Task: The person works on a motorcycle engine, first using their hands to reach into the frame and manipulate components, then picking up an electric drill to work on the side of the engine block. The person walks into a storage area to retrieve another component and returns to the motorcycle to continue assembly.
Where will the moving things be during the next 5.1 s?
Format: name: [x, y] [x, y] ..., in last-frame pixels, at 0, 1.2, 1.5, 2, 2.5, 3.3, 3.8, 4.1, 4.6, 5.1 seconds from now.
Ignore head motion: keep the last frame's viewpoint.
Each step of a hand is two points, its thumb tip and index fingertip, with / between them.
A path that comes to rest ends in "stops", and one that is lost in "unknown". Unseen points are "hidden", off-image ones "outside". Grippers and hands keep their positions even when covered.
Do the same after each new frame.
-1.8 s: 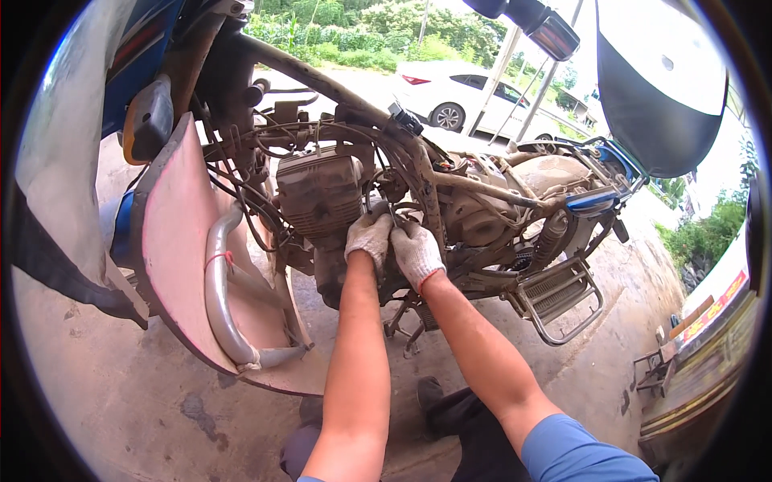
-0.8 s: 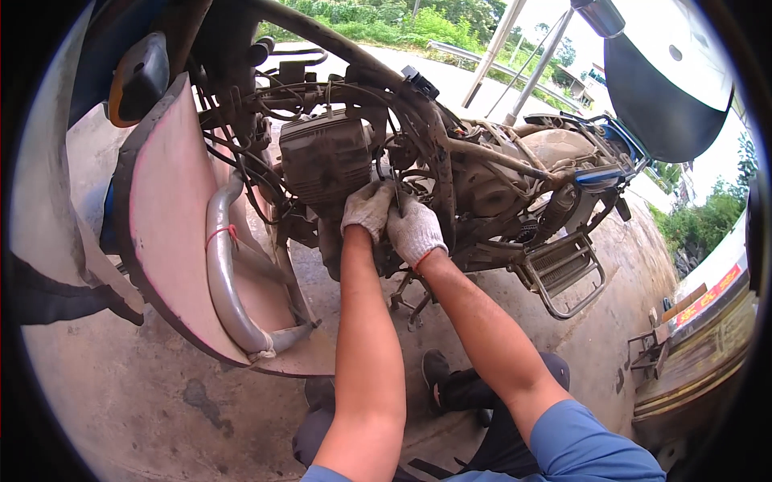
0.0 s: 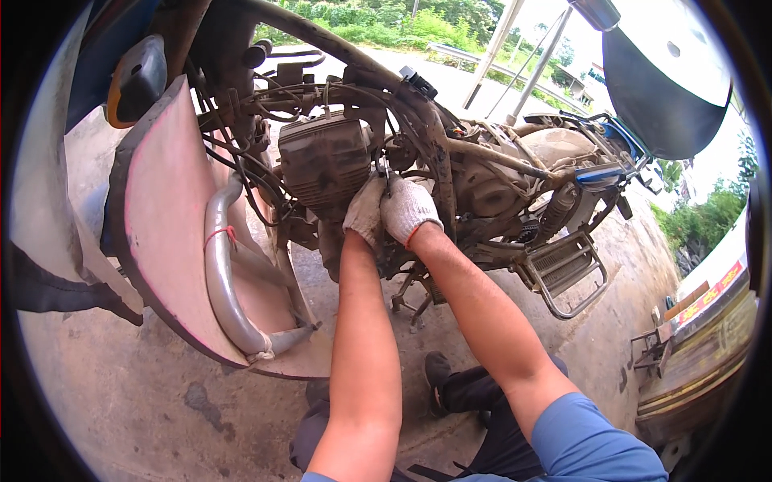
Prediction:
small metal wrench: [387, 176] [404, 178] hidden hidden hidden hidden hidden hidden hidden [376, 170]
left hand: [378, 175]/[392, 176] [393, 164]/[392, 165] [390, 171]/[381, 169] [385, 162]/[388, 174] [391, 171]/[390, 175] [391, 161]/[394, 151] [392, 172]/[389, 176] [392, 173]/[387, 164] [379, 168]/[382, 176] [362, 162]/[362, 185]
right hand: [386, 194]/[391, 188] [402, 183]/[403, 171] [381, 198]/[385, 197] [394, 186]/[399, 179] [391, 198]/[394, 186] [398, 173]/[400, 162] [388, 201]/[395, 201] [387, 201]/[393, 199] [386, 202]/[390, 193] [368, 177]/[376, 183]

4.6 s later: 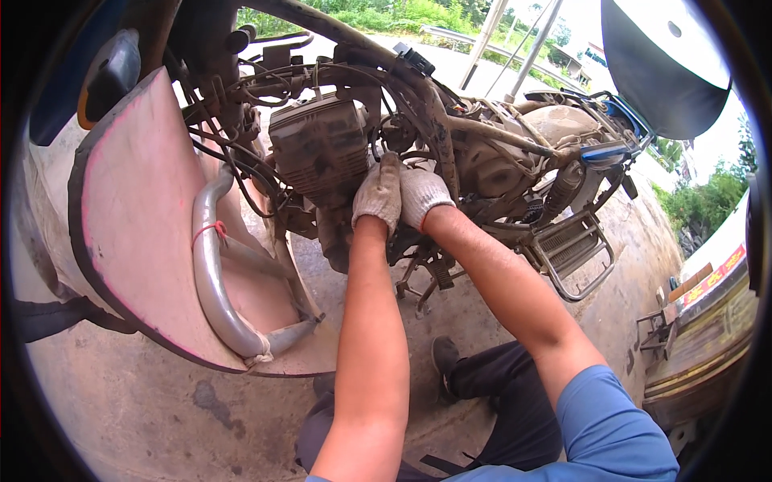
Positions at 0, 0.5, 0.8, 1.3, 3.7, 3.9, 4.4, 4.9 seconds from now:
left hand: [386, 153]/[389, 162] [368, 147]/[369, 172] [372, 155]/[361, 173] [361, 154]/[360, 170] [413, 193]/[409, 183] [370, 179]/[371, 162] [393, 181]/[387, 175] [380, 171]/[373, 161]
right hand: [394, 188]/[397, 179] [374, 163]/[383, 169] [379, 186]/[380, 183] [362, 179]/[364, 180] [477, 173]/[452, 171] [430, 169]/[413, 161] [389, 151]/[384, 139] [402, 150]/[401, 134]

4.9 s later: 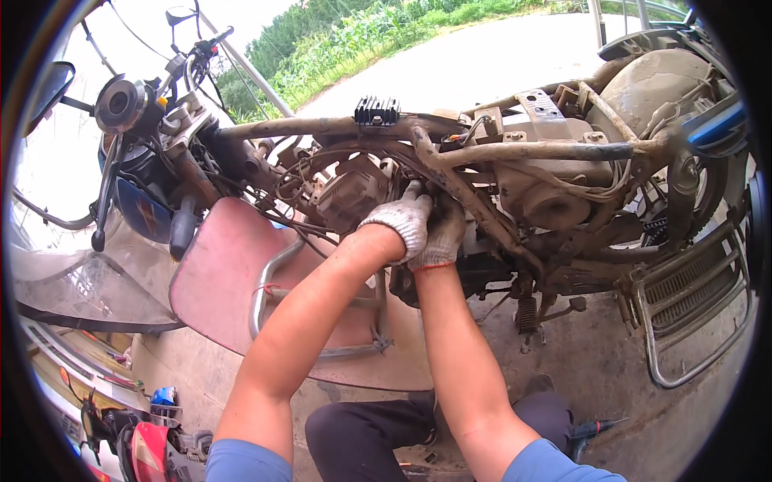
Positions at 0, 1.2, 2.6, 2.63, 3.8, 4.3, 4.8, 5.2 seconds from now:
left hand: [417, 218]/[420, 205] [422, 212]/[431, 187] [424, 210]/[428, 193] [424, 210]/[427, 194] [424, 216]/[430, 189] [424, 211]/[429, 193] [426, 210]/[427, 193] [426, 210]/[429, 185]

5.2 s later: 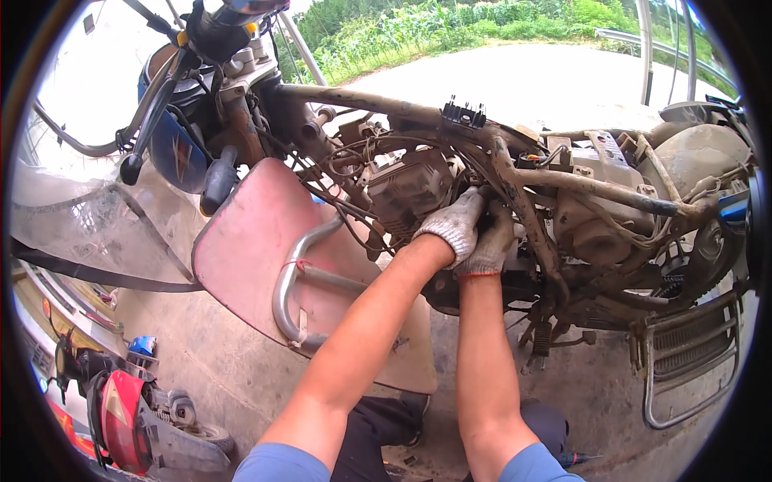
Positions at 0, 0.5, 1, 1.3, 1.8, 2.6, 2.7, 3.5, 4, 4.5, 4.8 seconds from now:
left hand: [479, 217]/[485, 193] [477, 217]/[481, 203] [481, 217]/[483, 199] [477, 217]/[483, 198] [478, 216]/[482, 201] [478, 217]/[481, 201] [479, 216]/[482, 199] [479, 220]/[485, 201] [475, 346]/[483, 327] [492, 384]/[493, 374] [531, 379]/[530, 371]
right hand: [497, 199]/[490, 186] [503, 201]/[498, 196] [506, 203]/[499, 191] [502, 198]/[495, 188] [505, 201]/[498, 188] [504, 200]/[495, 187] [502, 198]/[493, 186] [498, 203]/[489, 188] [508, 298]/[498, 287] [621, 461]/[627, 446] [570, 431]/[580, 419]

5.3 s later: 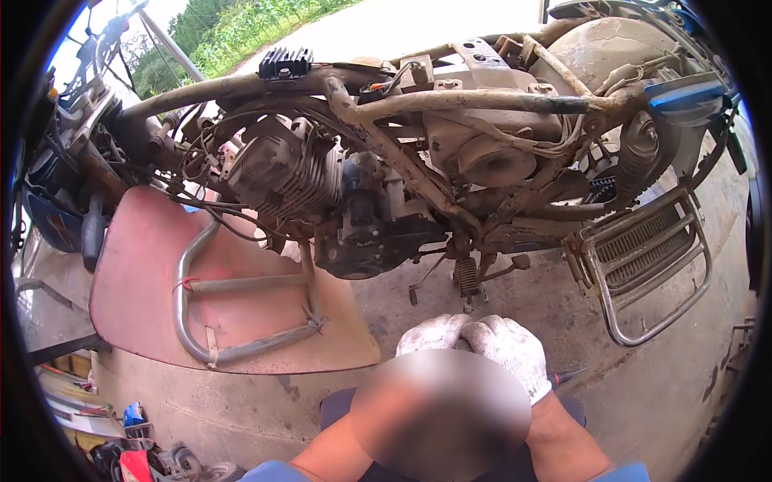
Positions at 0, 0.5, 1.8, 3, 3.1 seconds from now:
left hand: [463, 344]/[468, 325] [479, 405]/[469, 400] unknown
right hand: [464, 349]/[470, 337] [480, 365]/[482, 365] unknown

